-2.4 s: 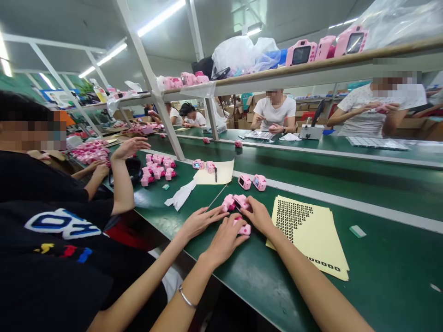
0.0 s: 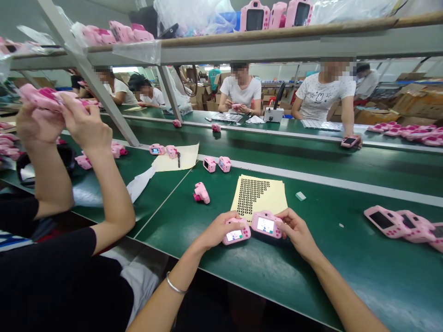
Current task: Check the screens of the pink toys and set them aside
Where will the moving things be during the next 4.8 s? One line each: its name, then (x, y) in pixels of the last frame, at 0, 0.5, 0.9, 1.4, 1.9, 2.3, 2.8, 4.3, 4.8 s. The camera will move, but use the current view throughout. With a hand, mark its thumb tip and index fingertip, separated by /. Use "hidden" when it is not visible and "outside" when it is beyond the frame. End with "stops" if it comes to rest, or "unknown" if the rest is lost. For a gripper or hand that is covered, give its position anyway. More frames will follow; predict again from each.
pink toy camera: (237, 231) (237, 232) (230, 225) (233, 223) (235, 225) (235, 226) (237, 229) (367, 219) (367, 219)
pink toy camera: (267, 224) (267, 227) (262, 272) (262, 272) (262, 272) (262, 272) (262, 272) (235, 231) (231, 232)
left hand: (245, 226)/(240, 228) (246, 225)/(239, 228) (239, 238)/(228, 217) (239, 235)/(233, 213) (240, 237)/(237, 212) (240, 238)/(238, 213) (240, 223)/(239, 215) (231, 223)/(237, 219) (223, 214)/(237, 227)
right hand: (276, 222)/(276, 221) (275, 224)/(276, 223) (271, 229)/(271, 225) (253, 213)/(253, 215) (240, 213)/(240, 216) (239, 216)/(240, 218) (242, 222)/(241, 221) (254, 210)/(253, 212) (249, 209)/(250, 213)

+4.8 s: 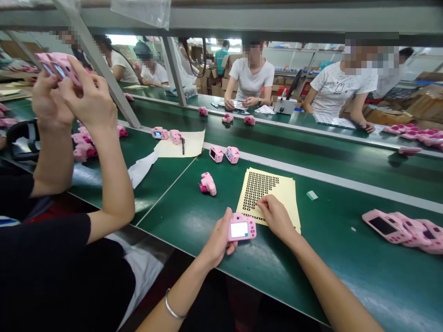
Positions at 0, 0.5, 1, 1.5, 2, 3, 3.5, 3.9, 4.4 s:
pink toy camera: (242, 228) (243, 230) (245, 231) (252, 234) (318, 216) outside outside hidden hidden
pink toy camera: (208, 184) (208, 184) (208, 184) (208, 184) (208, 184) (214, 185) (218, 186) (226, 192) (223, 192)
pink toy camera: (233, 155) (233, 155) (233, 155) (233, 155) (233, 155) (233, 155) (233, 155) (233, 155) (240, 163)
row of pink toy cameras: (420, 233) (420, 233) (420, 233) (420, 233) (420, 233) outside outside hidden hidden
left hand: (233, 208)/(244, 222) (236, 208)/(244, 226) (241, 211)/(248, 224) (252, 223)/(250, 218) (252, 215)/(246, 192) unknown
right hand: (258, 204)/(258, 207) (246, 217)/(246, 221) (245, 218)/(251, 218) (254, 227)/(254, 224) (308, 217)/(308, 216) outside unknown

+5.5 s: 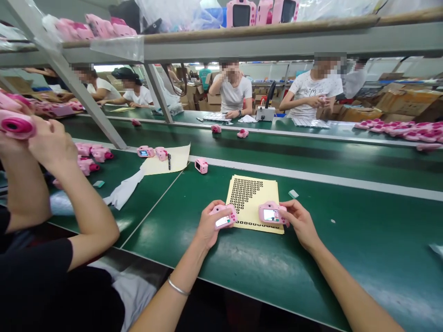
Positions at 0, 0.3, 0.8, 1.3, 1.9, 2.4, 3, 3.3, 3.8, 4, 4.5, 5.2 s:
pink toy camera: (224, 217) (227, 217) (227, 219) (227, 219) (222, 218) (217, 218) (218, 219) (218, 222) (215, 223) (216, 223) (225, 221) (379, 205)
pink toy camera: (272, 214) (273, 213) (273, 213) (273, 212) (261, 226) (252, 240) (252, 240) (252, 240) (252, 240) (252, 240) (252, 240) (259, 243)
left hand: (234, 210)/(224, 207) (236, 212)/(227, 208) (237, 213)/(228, 209) (237, 213)/(228, 209) (229, 210)/(222, 207) (211, 203)/(221, 208) (215, 209)/(223, 208) (218, 210)/(223, 209) (218, 211)/(224, 212) (222, 212)/(225, 212) (228, 210)/(231, 208) (257, 258)/(264, 233)
right hand: (280, 209)/(279, 207) (281, 208)/(280, 206) (282, 208)/(281, 206) (282, 208)/(280, 205) (270, 222)/(270, 219) (251, 209)/(250, 210) (245, 205)/(245, 210) (225, 209)/(226, 212) (222, 213)/(225, 216) (222, 213)/(230, 212) (234, 216)/(230, 211) (363, 204)/(393, 199)

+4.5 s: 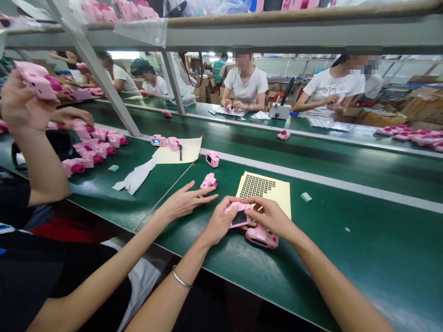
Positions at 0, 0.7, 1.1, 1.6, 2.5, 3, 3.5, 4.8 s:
pink toy camera: (239, 215) (404, 217) (417, 219) stops
pink toy camera: (262, 237) (267, 241) (246, 237) (240, 232) (245, 247) (249, 245) (254, 245) (375, 216)
yellow sticker sheet: (265, 196) (265, 196) (265, 196) (263, 201) (260, 210) stops
left hand: (241, 205)/(242, 203) (266, 255)/(275, 232) (251, 251)/(248, 222) (246, 244)/(240, 218) (254, 266)/(249, 233) (264, 265)/(254, 230) (257, 238)/(255, 226) (215, 194)/(218, 169)
right hand: (246, 211)/(242, 206) (383, 214)/(419, 211) (248, 208)/(247, 210) (250, 206)/(251, 210) (250, 232)/(251, 239) (257, 238)/(255, 240) (260, 249)/(256, 233) (345, 211)/(365, 204)

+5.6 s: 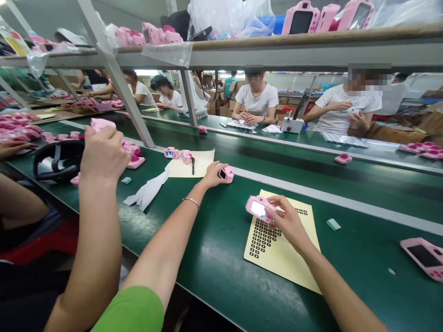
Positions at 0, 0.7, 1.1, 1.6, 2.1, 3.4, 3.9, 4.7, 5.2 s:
pink toy camera: (226, 173) (251, 181) (268, 208) (276, 236) (274, 239) (275, 239) (273, 237) (258, 229) (259, 231)
pink toy camera: (260, 208) (305, 232) (314, 232) (309, 237) (307, 238) (306, 237) (303, 238) (292, 268) (292, 268)
left hand: (229, 182)/(227, 165) (197, 228)/(192, 212) (271, 197)/(259, 197) (279, 227)/(267, 222) (280, 231)/(268, 225) (281, 232)/(268, 226) (271, 206)/(269, 224) (255, 200)/(256, 217) (255, 200)/(257, 219)
right hand: (265, 208)/(267, 204) (315, 226)/(308, 225) (325, 227)/(316, 223) (321, 230)/(312, 227) (318, 231)/(310, 228) (317, 232)/(309, 228) (316, 233)/(306, 229) (299, 235)/(297, 236) (292, 226)/(291, 228)

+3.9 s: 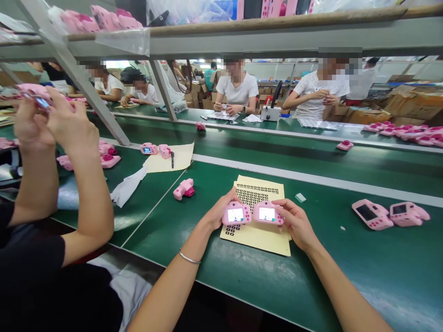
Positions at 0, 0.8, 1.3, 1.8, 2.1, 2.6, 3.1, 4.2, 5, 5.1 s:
pink toy camera: (236, 214) (225, 210) (226, 211) (230, 215) (229, 216) (235, 262) (242, 247) (253, 266) (251, 255) (251, 255)
pink toy camera: (268, 214) (259, 240) (259, 240) (259, 240) (259, 240) (255, 233) (259, 224) stops
left hand: (238, 189)/(239, 206) (224, 186)/(228, 202) (224, 186)/(229, 203) (240, 206)/(235, 204) (239, 206)/(233, 205) (248, 266)/(253, 220) (257, 248)/(262, 211) (267, 275)/(264, 241) (270, 272)/(264, 249) (271, 272)/(263, 250)
right hand: (276, 207)/(272, 206) (266, 212)/(266, 213) (263, 206)/(263, 208) (267, 204)/(267, 208) (273, 217)/(275, 224) (264, 236)/(264, 240) (268, 222)/(270, 227) (260, 259)/(262, 264) stops

